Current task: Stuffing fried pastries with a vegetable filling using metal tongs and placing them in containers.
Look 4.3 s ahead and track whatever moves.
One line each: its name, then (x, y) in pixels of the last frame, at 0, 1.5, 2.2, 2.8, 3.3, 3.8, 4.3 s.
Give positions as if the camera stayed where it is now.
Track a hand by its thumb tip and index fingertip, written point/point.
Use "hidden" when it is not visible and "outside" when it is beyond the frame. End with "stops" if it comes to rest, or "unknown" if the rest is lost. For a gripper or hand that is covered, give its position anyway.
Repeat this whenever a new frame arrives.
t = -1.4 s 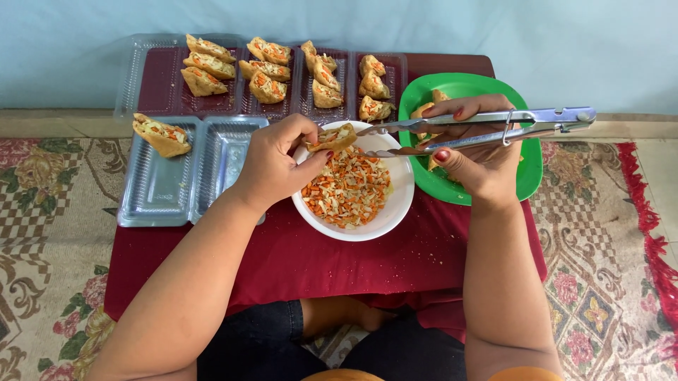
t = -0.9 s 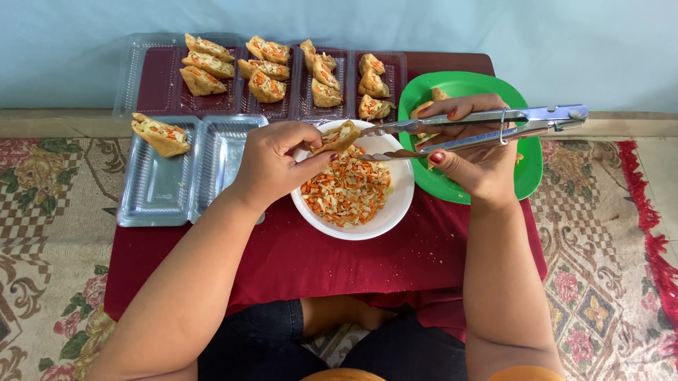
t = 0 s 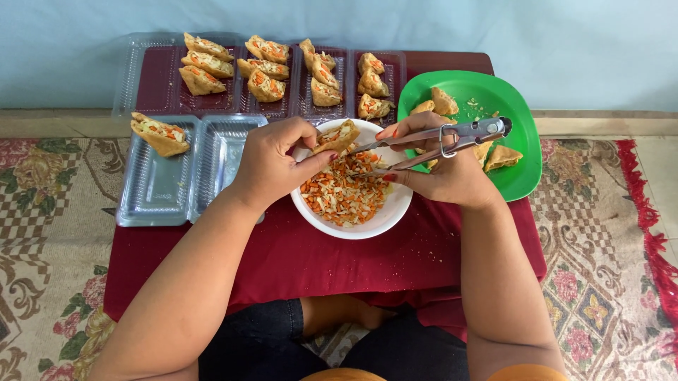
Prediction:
metal tongs: (434, 145) (476, 134) (458, 156) (490, 136) (467, 140) (448, 145) (466, 140)
left hand: (331, 153)/(308, 151) (323, 146)/(326, 122) (329, 152)/(330, 123) (326, 144)/(338, 133) (326, 145)/(332, 135) (326, 144)/(333, 124) (327, 152)/(333, 121)
right hand: (379, 178)/(395, 136) (418, 159)/(444, 130) (401, 162)/(442, 137) (430, 146)/(476, 115) (406, 176)/(433, 136) (393, 171)/(413, 148) (416, 155)/(452, 125)

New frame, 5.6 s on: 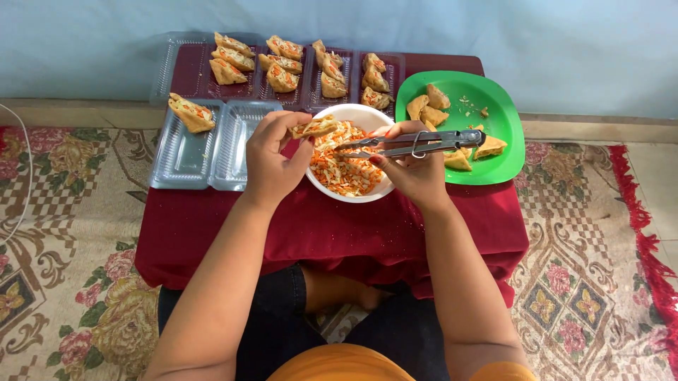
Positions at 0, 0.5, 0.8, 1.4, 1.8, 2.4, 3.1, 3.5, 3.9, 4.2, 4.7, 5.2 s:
metal tongs: (411, 144) (448, 138) (433, 146) (438, 143) (455, 110) (430, 106) (427, 115) (421, 117) (414, 73) (412, 89) (429, 86) (416, 91)
fried triangular pastry: (315, 127) (333, 137) (331, 140) (334, 140) (333, 140) (333, 137) (350, 119) (342, 125) (341, 118) (339, 115) (333, 110) (335, 109)
left hand: (307, 139)/(307, 119) (320, 151)/(321, 138) (322, 152)/(323, 138) (323, 155)/(324, 140) (322, 154)/(322, 139) (323, 150)/(326, 140) (333, 125)/(343, 116) (327, 129)/(328, 122) (328, 124)/(328, 117) (326, 120)/(328, 112) (325, 119)/(322, 112) (325, 119)/(320, 112)
right hand: (373, 154)/(392, 137) (418, 141)/(445, 126) (398, 149)/(426, 132) (403, 150)/(431, 129) (420, 121)/(444, 99) (409, 114)/(422, 95) (388, 124)/(408, 106) (380, 127)/(400, 108) (385, 107)/(386, 80) (383, 124)/(382, 94) (391, 116)/(402, 86) (379, 118)/(391, 94)

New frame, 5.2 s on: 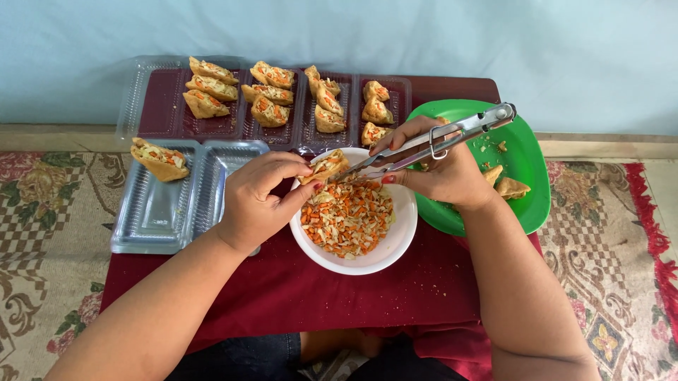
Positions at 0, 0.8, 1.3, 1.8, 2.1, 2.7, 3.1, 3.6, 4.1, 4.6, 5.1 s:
metal tongs: (426, 145) (492, 130) (450, 174) (428, 205) (438, 193) (450, 143) (453, 131) (462, 118) (452, 119) (449, 116) (432, 139)
fried triangular pastry: (326, 167) (328, 174) (327, 181) (321, 182) (322, 182) (328, 179) (331, 180) (332, 178) (334, 179) (333, 179) (335, 171)
left hand: (315, 177)/(309, 172) (317, 182)/(306, 178) (320, 188)/(310, 181) (320, 186)/(319, 179) (317, 186)/(322, 174) (319, 186)/(321, 171) (319, 183)/(324, 174) (320, 182)/(322, 178) (324, 185)/(325, 176) (323, 186)/(327, 179) (317, 180)/(323, 166)
right hand: (381, 175)/(395, 147) (426, 162)/(452, 131) (380, 189)/(409, 167) (368, 202)/(385, 197) (375, 197)/(397, 185) (396, 173)/(421, 131) (399, 156)/(420, 117) (420, 151)/(435, 112) (409, 152)/(423, 115) (407, 148)/(420, 113) (394, 182)/(400, 144)

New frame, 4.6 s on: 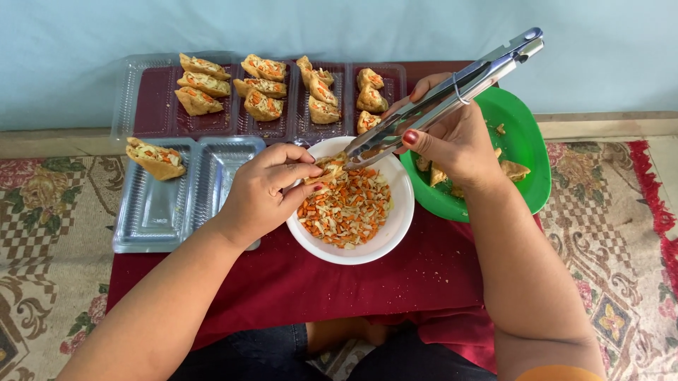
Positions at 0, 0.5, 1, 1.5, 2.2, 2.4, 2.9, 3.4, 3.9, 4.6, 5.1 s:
metal tongs: (443, 99) (426, 125) (470, 122) (451, 143) (474, 114) (467, 116) (446, 110) (426, 113) (424, 112) (427, 113) (439, 126)
left hand: (317, 179)/(321, 171) (311, 172)/(316, 157) (312, 172)/(313, 151) (316, 174)/(316, 156) (313, 177)/(317, 169) (312, 175)/(316, 169) (314, 171)/(318, 155) (316, 175)/(326, 153) (318, 177)/(332, 163) (315, 177)/(331, 164) (312, 174)/(316, 151)
right hand: (400, 135)/(413, 98) (389, 171)/(393, 131) (408, 165)/(422, 129) (389, 169)/(415, 131) (415, 149)/(438, 113) (409, 158)/(429, 120) (395, 149)/(412, 110) (384, 144)/(398, 109) (387, 143)/(397, 110) (388, 145)/(399, 108) (400, 170)/(405, 132)

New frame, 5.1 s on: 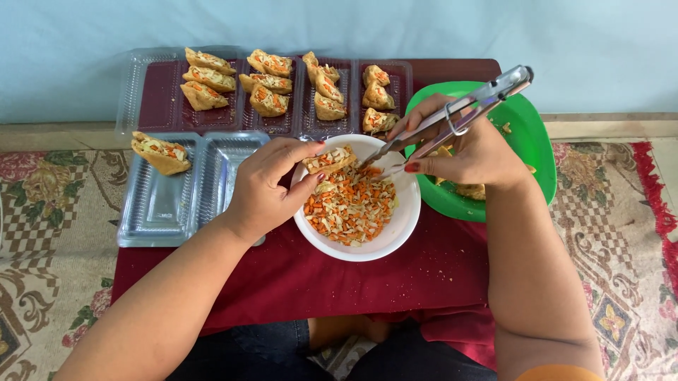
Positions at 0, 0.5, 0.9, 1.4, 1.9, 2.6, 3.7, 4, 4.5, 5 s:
metal tongs: (446, 123) (475, 122) (474, 132) (436, 142) (492, 119) (489, 110) (500, 115) (472, 130) (418, 145) (482, 120)
right hand: (406, 167)/(411, 129) (415, 164)/(431, 127) (411, 162)/(437, 124) (394, 186)/(394, 151) (430, 152)/(457, 114) (430, 143)/(455, 104) (432, 162)/(458, 119) (409, 164)/(431, 125) (382, 181)/(379, 149) (412, 160)/(435, 123)

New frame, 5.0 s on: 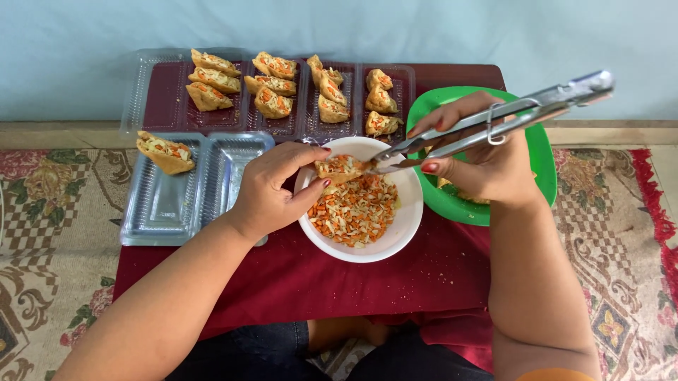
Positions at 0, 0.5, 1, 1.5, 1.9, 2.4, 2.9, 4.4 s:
metal tongs: (487, 125) (460, 142) (437, 151) (454, 140) (457, 140) (453, 140) (426, 147) (421, 161)
right hand: (417, 164)/(440, 127) (401, 173)/(423, 131) (409, 203)/(398, 163) (401, 184)/(408, 152) (398, 171)/(421, 132) (405, 179)/(409, 142) (385, 193)/(385, 165) (390, 203)/(381, 178)

